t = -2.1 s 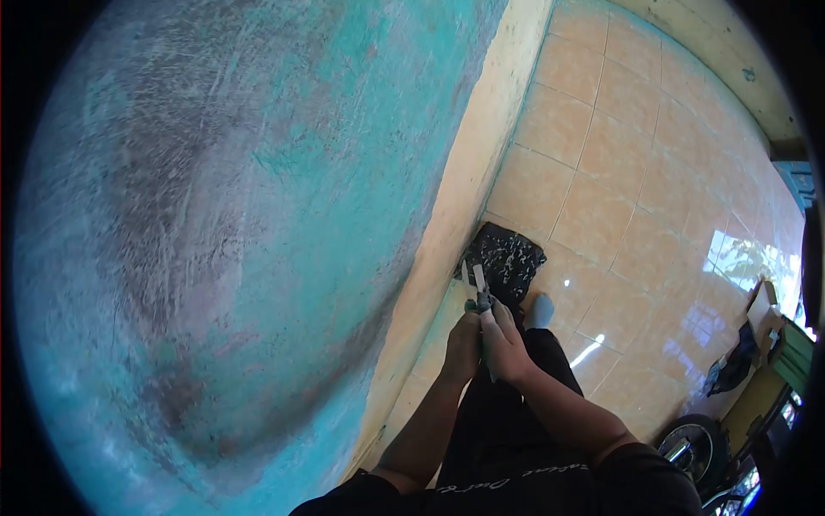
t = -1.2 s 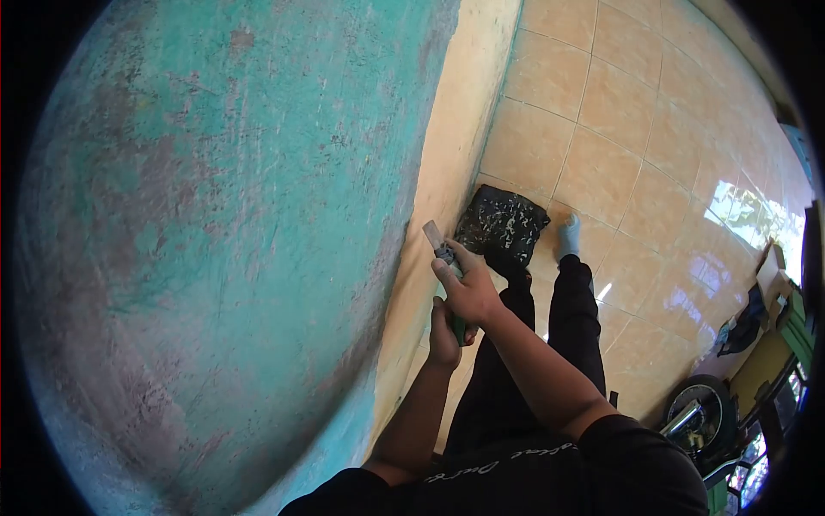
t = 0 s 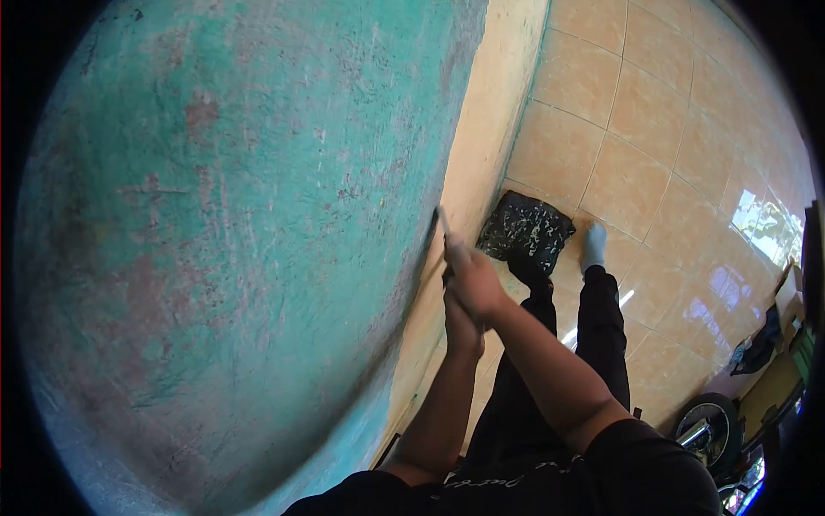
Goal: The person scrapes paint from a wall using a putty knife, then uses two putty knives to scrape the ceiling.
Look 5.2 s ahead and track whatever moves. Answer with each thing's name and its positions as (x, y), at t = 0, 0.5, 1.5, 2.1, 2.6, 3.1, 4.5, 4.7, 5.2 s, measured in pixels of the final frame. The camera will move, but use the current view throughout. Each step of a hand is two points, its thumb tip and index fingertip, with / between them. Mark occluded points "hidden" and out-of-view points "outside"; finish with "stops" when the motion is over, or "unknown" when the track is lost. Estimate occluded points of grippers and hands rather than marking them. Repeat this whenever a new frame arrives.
cloth-wrapped metal scraper: (452, 244) (446, 271) (455, 241) (460, 230) (459, 237) (457, 246) (461, 219) (458, 227) (461, 227)
green-handled putty knife: hidden hidden hidden hidden hidden (485, 241) (490, 218) (494, 221) (500, 225)
left hand: (449, 282)/(474, 268) (444, 300)/(463, 284) (458, 267)/(471, 268) (460, 271)/(480, 256) (458, 269)/(480, 256) (464, 269)/(482, 258) (469, 254)/(487, 241) (469, 250)/(494, 234) (470, 250)/(489, 234)
right hand: (452, 235)/(443, 266) (444, 265)/(438, 292) (453, 238)/(451, 266) (458, 232)/(455, 261) (455, 225)/(456, 259) (460, 225)/(456, 255) (456, 217)/(463, 243) (455, 219)/(462, 245) (459, 213)/(465, 240)

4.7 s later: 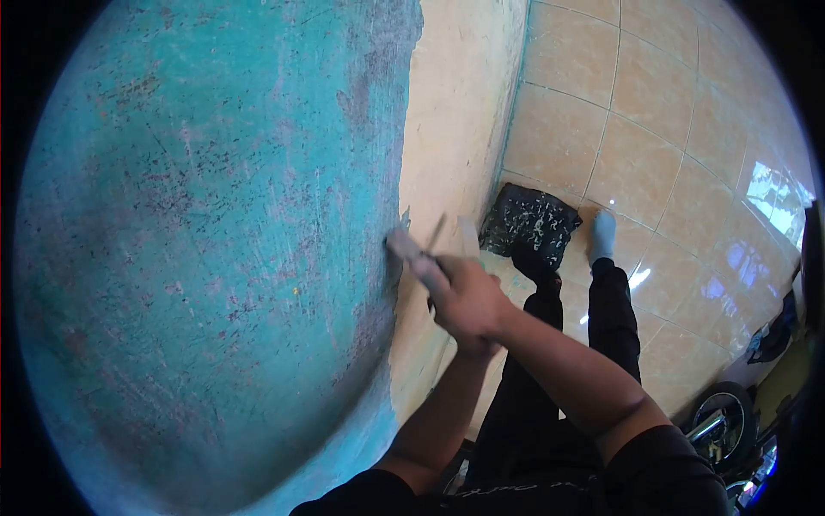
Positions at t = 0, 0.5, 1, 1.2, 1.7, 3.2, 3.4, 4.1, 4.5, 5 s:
cloth-wrapped metal scraper: (423, 264) (426, 265) (433, 225) (432, 247) (422, 258) (425, 239) (420, 256) (432, 204) (430, 234) (436, 203)
green-handled putty knife: (470, 246) (480, 249) (468, 213) (468, 233) (478, 243) (475, 226) (482, 243) (461, 194) (485, 228) (490, 197)
left hand: (443, 282)/(472, 261) (445, 280)/(468, 258) (441, 271)/(462, 248) (436, 274)/(465, 253) (436, 279)/(462, 257) (443, 271)/(466, 245) (441, 276)/(469, 249) (434, 253)/(464, 232) (446, 261)/(474, 238) (448, 255)/(477, 230)
right hand: (415, 261)/(433, 280) (417, 254)/(435, 274) (418, 231)/(430, 255) (417, 233)/(429, 252) (417, 247)/(434, 271) (414, 235)/(439, 265) (415, 239)/(438, 269) (419, 198)/(430, 241) (419, 225)/(438, 250) (423, 203)/(437, 245)

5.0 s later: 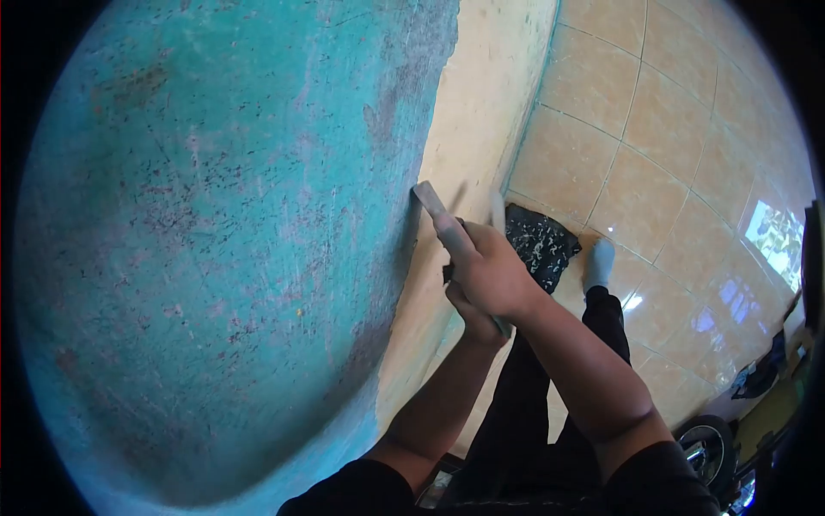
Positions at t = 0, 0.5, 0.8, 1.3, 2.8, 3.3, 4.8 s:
cloth-wrapped metal scraper: (447, 227) (439, 232) (444, 217) (434, 250) (460, 257) (461, 202) (456, 178)
green-handled putty knife: (499, 223) (485, 217) (485, 211) (500, 247) (505, 246) (500, 197) (496, 176)
left hand: (451, 277)/(482, 254) (448, 283)/(483, 259) (435, 267)/(469, 247) (458, 266)/(487, 245) (470, 275)/(494, 256) (464, 254)/(489, 228) (470, 232)/(501, 207)
right hand: (436, 226)/(443, 267) (430, 228)/(442, 267) (432, 214)/(439, 249) (429, 229)/(447, 251) (447, 227)/(454, 250) (456, 189)/(465, 244) (447, 170)/(464, 218)

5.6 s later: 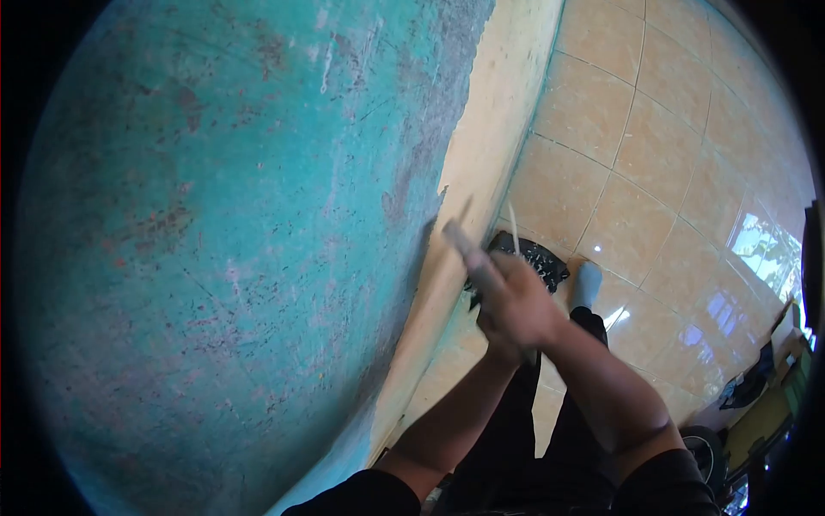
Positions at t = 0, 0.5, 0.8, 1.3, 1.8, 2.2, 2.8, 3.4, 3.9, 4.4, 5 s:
cloth-wrapped metal scraper: (476, 261) (470, 199) (471, 252) (481, 218) (471, 219) (479, 208) (478, 183) (472, 199) (493, 220) (470, 184) (509, 327)
green-handled putty knife: (516, 245) (512, 241) (509, 239) (514, 204) (502, 207) (518, 197) (502, 180) (506, 187) (534, 201) (501, 182) (506, 324)
left hand: (490, 277)/(509, 263) (475, 270)/(498, 252) (481, 286)/(507, 260) (488, 256)/(505, 237) (495, 244)/(495, 238) (495, 261)/(506, 245) (464, 245)/(491, 222) (476, 258)/(508, 236) (501, 253)/(513, 222) (459, 245)/(502, 242) (516, 351)/(529, 353)
right hand: (464, 242)/(470, 276) (467, 193)/(459, 226) (463, 233)/(456, 233) (470, 200)/(461, 226) (469, 193)/(459, 226) (467, 207)/(476, 255) (471, 166)/(466, 233) (472, 183)/(470, 230) (487, 198)/(479, 239) (464, 177)/(455, 212) (513, 331)/(505, 320)

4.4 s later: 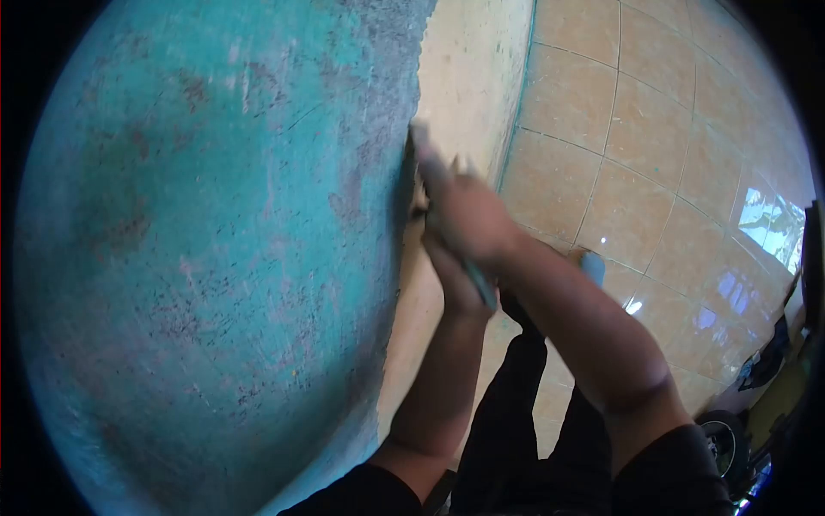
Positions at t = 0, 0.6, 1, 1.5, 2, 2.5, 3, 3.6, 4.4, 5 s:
cloth-wrapped metal scraper: (436, 175) (488, 317) (514, 380) (564, 309) (508, 286) (508, 266) (473, 271) (468, 252) (447, 202) (447, 191)
green-handled putty knife: (470, 172) (488, 315) (492, 405) (529, 353) (509, 349) (491, 345) hidden hidden hidden hidden
left hand: (435, 239)/(478, 232) (505, 344)/(521, 346) (520, 418)/(520, 395) (577, 379)/(559, 342) (540, 338)/(521, 308) (456, 321)/(509, 315) (425, 283)/(494, 260) (449, 283)/(481, 261) (440, 263)/(461, 239) (459, 259)/(472, 241)
right hand: (423, 168)/(428, 207) (491, 320)/(486, 311) (509, 403)/(536, 346) (559, 329)/(574, 240) (500, 320)/(513, 269) (501, 267)/(508, 253) (470, 276)/(476, 270) (442, 256)/(453, 269) (422, 182)/(426, 237) (427, 173)/(438, 235)

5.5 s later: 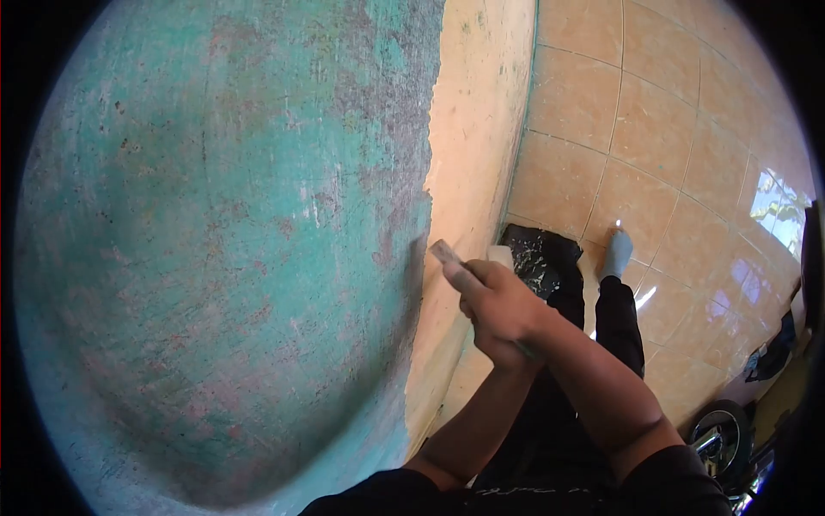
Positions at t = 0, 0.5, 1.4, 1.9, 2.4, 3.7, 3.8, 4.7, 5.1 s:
cloth-wrapped metal scraper: (460, 275) (466, 219) (450, 241) (571, 331) hidden hidden hidden hidden hidden
green-handled putty knife: (501, 262) hidden hidden (545, 279) (647, 457) hidden hidden hidden hidden
left hand: (467, 300)/(486, 275) (471, 270)/(476, 262) (460, 256)/(473, 237) (544, 300)/(567, 283) (678, 499)/(684, 449) unknown
right hand: (440, 252)/(456, 284) (450, 209)/(462, 252) (436, 215)/(447, 248) (547, 297)/(539, 294) unknown

